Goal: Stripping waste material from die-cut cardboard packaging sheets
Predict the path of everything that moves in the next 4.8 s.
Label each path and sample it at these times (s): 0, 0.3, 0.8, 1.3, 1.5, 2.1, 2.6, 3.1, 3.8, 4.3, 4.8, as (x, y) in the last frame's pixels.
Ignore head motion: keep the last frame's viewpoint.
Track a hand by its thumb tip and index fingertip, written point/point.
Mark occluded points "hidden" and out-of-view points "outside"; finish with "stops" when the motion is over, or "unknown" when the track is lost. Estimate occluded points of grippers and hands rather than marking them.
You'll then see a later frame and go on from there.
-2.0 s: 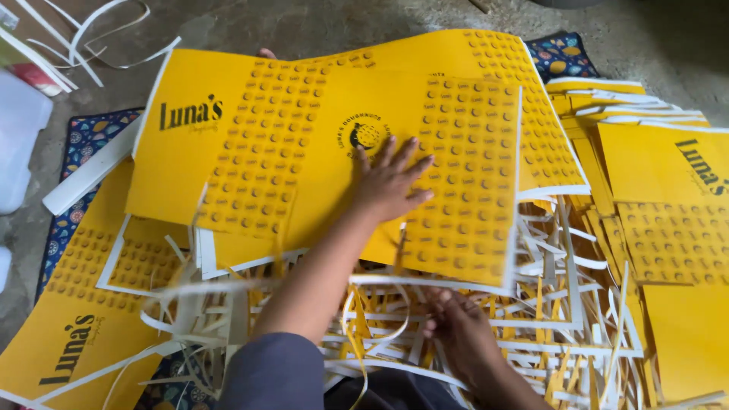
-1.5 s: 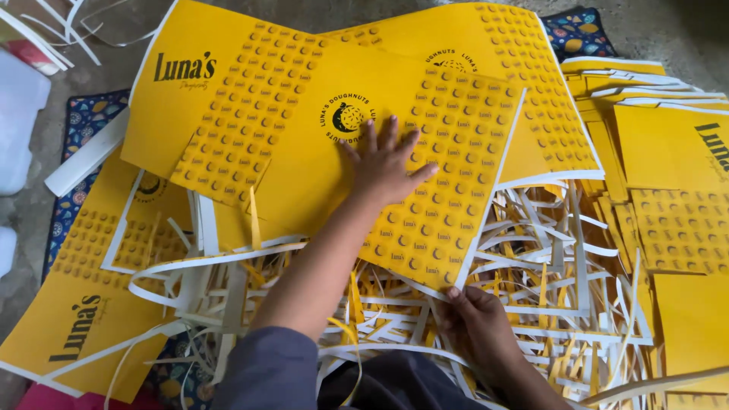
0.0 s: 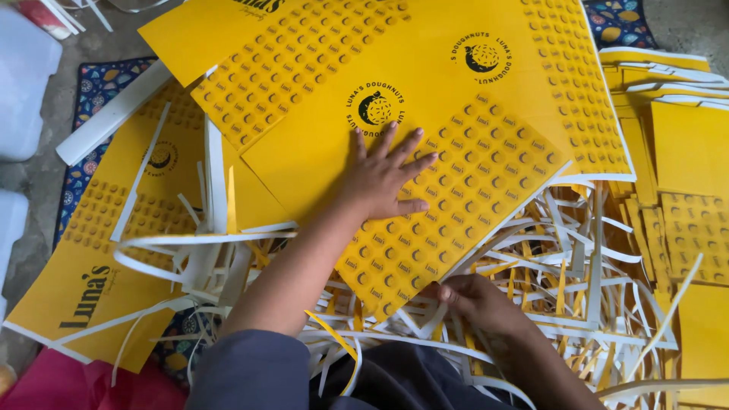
yellow die-cut box sheet: (336, 105) (337, 106) (337, 106) (339, 104) (340, 105) (342, 101) (355, 101) (367, 93) (368, 85) (357, 92) (332, 112)
white cardboard waste strip: (439, 282) (435, 288) (440, 283) (456, 280) (459, 270) (457, 266) (456, 270) (470, 263) (511, 277) (482, 273) (433, 309)
left hand: (430, 201)/(433, 154) (429, 205)/(436, 151) (431, 206)/(437, 152) (431, 206)/(437, 151) (427, 209)/(437, 153) (461, 170)/(446, 117) (462, 176)/(450, 122) (462, 176)/(452, 122) (458, 177)/(450, 123) (435, 318)/(458, 250) (361, 293)/(394, 267)
right hand: (420, 287)/(425, 304) (419, 321)/(413, 302) (439, 273)/(432, 285) (447, 280)/(452, 305) (456, 275)/(439, 282) (457, 260)/(461, 276) (452, 263)/(464, 289) (479, 267)/(461, 284) (528, 258)/(520, 275) (553, 272)/(548, 263) (469, 279)/(476, 252)

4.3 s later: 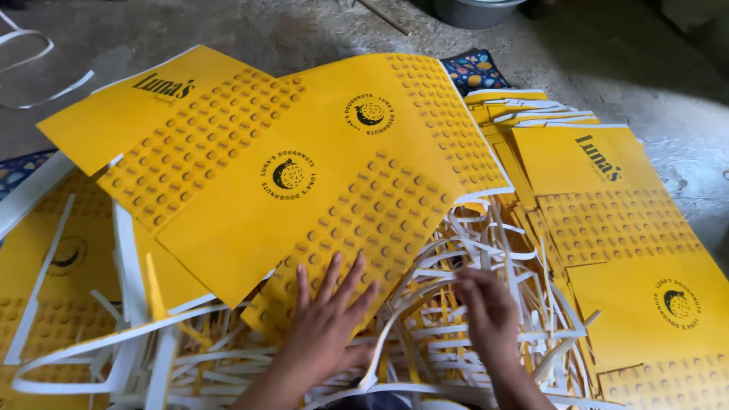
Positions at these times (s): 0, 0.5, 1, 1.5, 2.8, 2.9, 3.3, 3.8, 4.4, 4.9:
yellow die-cut box sheet: (256, 165) (240, 184) (250, 197) (526, 180) (580, 288) (580, 288) (580, 288) (580, 288) (580, 288) hidden
yellow die-cut box sheet: (333, 93) (333, 93) (333, 93) (333, 93) (333, 93) (333, 93) (333, 93) (333, 93) (298, 140) (370, 154)
white cardboard waste strip: (410, 298) (377, 344) (377, 344) hidden hidden hidden hidden hidden hidden hidden
left hand: (378, 352)/(380, 283) (306, 347)/(332, 313) (360, 341)/(374, 317) (396, 327)/(398, 297) (279, 284)/(243, 243) (250, 284)/(223, 247) (224, 297)/(214, 260) (214, 285)/(212, 263) (113, 308)/outside (151, 294)/(132, 277)
right hand: (464, 283)/(458, 276) (403, 307)/(404, 280) (442, 276)/(433, 268) (607, 311)/(601, 311) (598, 267)/(615, 248) (510, 240)/(512, 226) (349, 253)/(335, 225) (340, 242)/(327, 226) (347, 192)/(333, 194) (441, 227)/(418, 218)

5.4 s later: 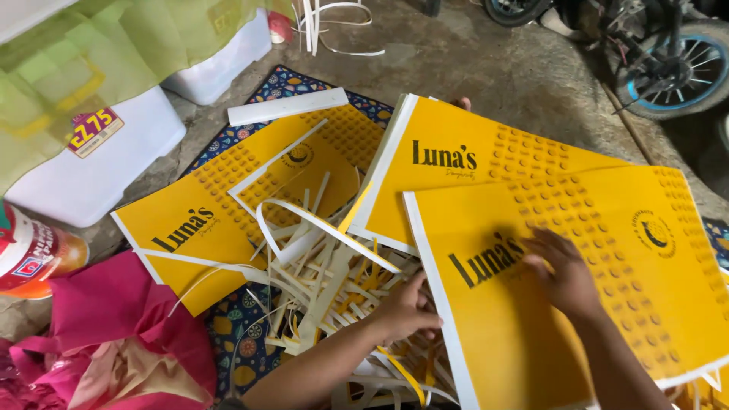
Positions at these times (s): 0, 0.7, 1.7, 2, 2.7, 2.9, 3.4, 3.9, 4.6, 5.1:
yellow die-cut box sheet: (598, 279) (609, 274) (612, 274) (616, 272) (613, 275) (615, 271) (601, 237) (596, 232) (609, 231) (606, 255)
yellow die-cut box sheet: hidden hidden (621, 175) (624, 177) hidden hidden hidden hidden (453, 225) hidden
white cardboard waste strip: hidden (422, 218) (436, 213) (440, 200) (437, 229) (435, 255) (431, 194) (420, 190) (465, 139) (427, 212)
left hand: (440, 324)/(432, 270) (420, 188)/(417, 193) (440, 220)/(425, 199) (444, 201)/(422, 185) (440, 244)/(427, 226) (440, 277)/(422, 260) (419, 207)/(415, 182) (414, 191)/(414, 188) (421, 194)/(422, 192) (416, 186)/(424, 204)
right hand: (528, 259)/(524, 241) (478, 247)/(480, 219) (486, 215)/(496, 195) (493, 210)/(502, 193) (502, 207)/(510, 193) (505, 201)/(512, 189) (519, 172)/(518, 163) (440, 262)/(446, 221) (506, 225)/(502, 223) (473, 312)/(466, 303)

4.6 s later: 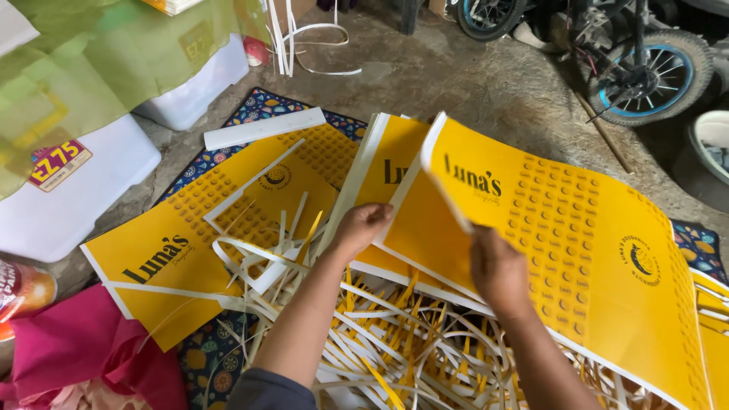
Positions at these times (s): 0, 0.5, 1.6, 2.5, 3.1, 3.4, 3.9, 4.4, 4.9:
yellow die-cut box sheet: (581, 245) (575, 273) (579, 262) (574, 264) (574, 269) (574, 273) (559, 277) (547, 284) (524, 282)
yellow die-cut box sheet: (427, 245) hidden (557, 178) stops
white cardboard waste strip: (431, 159) (394, 235) (390, 249) (383, 299) (442, 339) (444, 340) (486, 359) (460, 377) (476, 376)
left hand: (393, 215)/(394, 212) (384, 209)/(395, 226) (398, 246)/(386, 233) (379, 307)/(367, 280) (464, 272)/(464, 236) (471, 272)/(464, 233) (454, 271)/(447, 232) (499, 274)/(491, 235) (539, 291)/(530, 251)
right hand: (476, 244)/(472, 242) (445, 338)/(437, 329) (437, 246)/(446, 221) (436, 244)/(447, 221) (446, 346)/(430, 354) (451, 337)/(435, 338) (500, 354)/(489, 372) (471, 375)/(453, 389) (491, 373)/(478, 387)

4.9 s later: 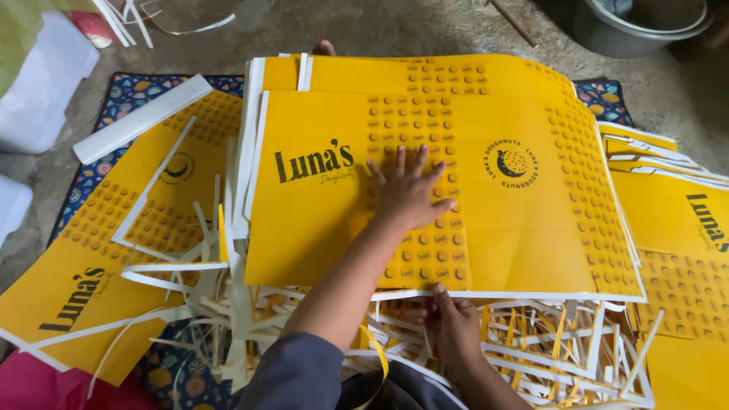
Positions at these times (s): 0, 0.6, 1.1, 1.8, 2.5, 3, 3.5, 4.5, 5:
yellow die-cut box sheet: (444, 191) (444, 192) (447, 201) (386, 192) (388, 191) (388, 160) (396, 146) (405, 149) (413, 144)
white cardboard waste strip: (427, 294) (454, 297) (455, 312) (468, 314) (467, 321) (495, 357) (459, 349) (471, 342) (489, 316)
left hand: (454, 196)/(441, 158) (456, 203)/(443, 162) (457, 207)/(444, 165) (532, 215)/(517, 170) (531, 215)/(517, 170) (501, 210)/(493, 178) (497, 207)/(486, 158) (485, 230)/(486, 178) (479, 237)/(483, 190)
right hand: (439, 286)/(432, 302) (480, 291)/(461, 308) (473, 306)/(466, 327) (494, 315)/(469, 324) (495, 321)/(484, 342) (513, 356)/(512, 373) (460, 339)/(459, 363) (485, 322)/(473, 329) (511, 299)/(497, 315)

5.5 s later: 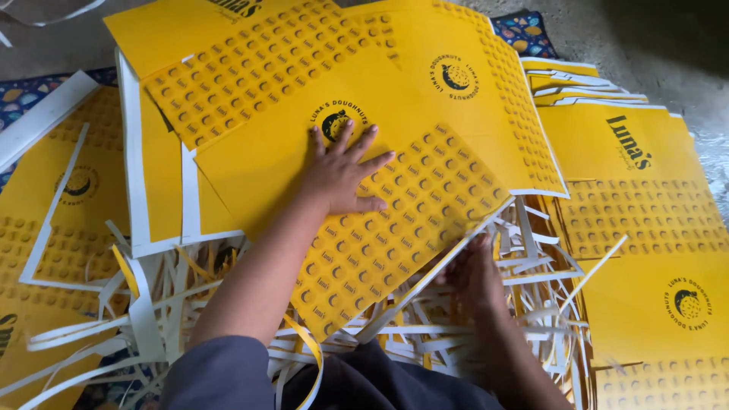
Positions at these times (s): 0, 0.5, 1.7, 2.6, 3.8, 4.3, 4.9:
yellow die-cut box sheet: (305, 114) (306, 113) (451, 152) (696, 259) (487, 248) stops
yellow die-cut box sheet: (416, 59) (416, 59) (416, 59) (416, 59) (389, 90) (400, 131) (413, 121)
white cardboard waste strip: (439, 269) (462, 277) hidden hidden hidden hidden hidden
left hand: (389, 201)/(390, 153) (392, 197)/(388, 150) (431, 291)/(435, 251) (411, 264)/(408, 222) (273, 290)/(271, 252) (130, 234)/(154, 207) (215, 199)/(211, 187)
right hand: (487, 235)/(457, 244) (512, 225)/(497, 239) (616, 285)/(613, 284) outside (366, 181)/(342, 177) (407, 259)/(386, 260) (281, 169)/(274, 135)

